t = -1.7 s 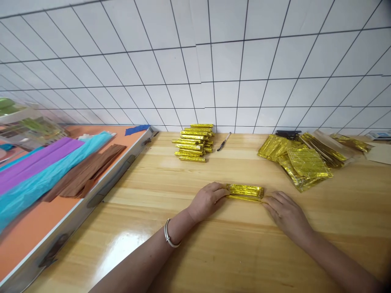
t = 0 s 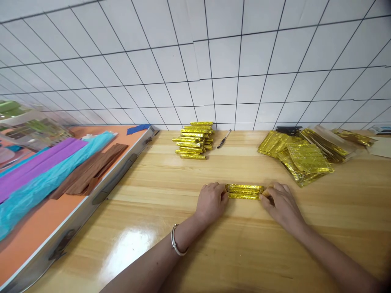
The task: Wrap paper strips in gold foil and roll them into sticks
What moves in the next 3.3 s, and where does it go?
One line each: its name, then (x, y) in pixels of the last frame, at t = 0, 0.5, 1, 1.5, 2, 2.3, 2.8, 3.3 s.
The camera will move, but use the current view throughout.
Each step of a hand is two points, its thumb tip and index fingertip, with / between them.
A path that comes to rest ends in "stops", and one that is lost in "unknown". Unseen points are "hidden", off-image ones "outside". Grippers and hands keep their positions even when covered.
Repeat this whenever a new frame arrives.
folded gold foil strip: (244, 191) (244, 192) (247, 191) (245, 190) (245, 192) (244, 196) (245, 201) (246, 199)
left hand: (225, 194)/(225, 196) (225, 194)/(224, 195) (234, 203)/(235, 205) (236, 213)/(243, 203) (234, 219)/(240, 204) (230, 206)/(237, 199) (240, 204)/(243, 194) (244, 195)/(250, 197)
right hand: (263, 196)/(265, 201) (264, 196)/(266, 201) (265, 196)/(269, 199) (252, 216)/(244, 203) (268, 220)/(257, 205) (253, 239)/(244, 221) (248, 183)/(239, 181) (268, 210)/(258, 197)

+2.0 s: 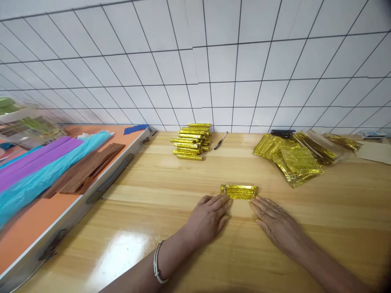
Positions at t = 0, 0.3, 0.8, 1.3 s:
folded gold foil strip: (239, 192) (239, 195) (240, 200) (240, 198)
left hand: (229, 217)/(235, 203) (225, 205)/(232, 198) (234, 204)/(238, 194) (239, 194)/(244, 197)
right hand: (261, 219)/(252, 204) (246, 237)/(238, 220) (243, 183)/(234, 181) (262, 209)/(252, 196)

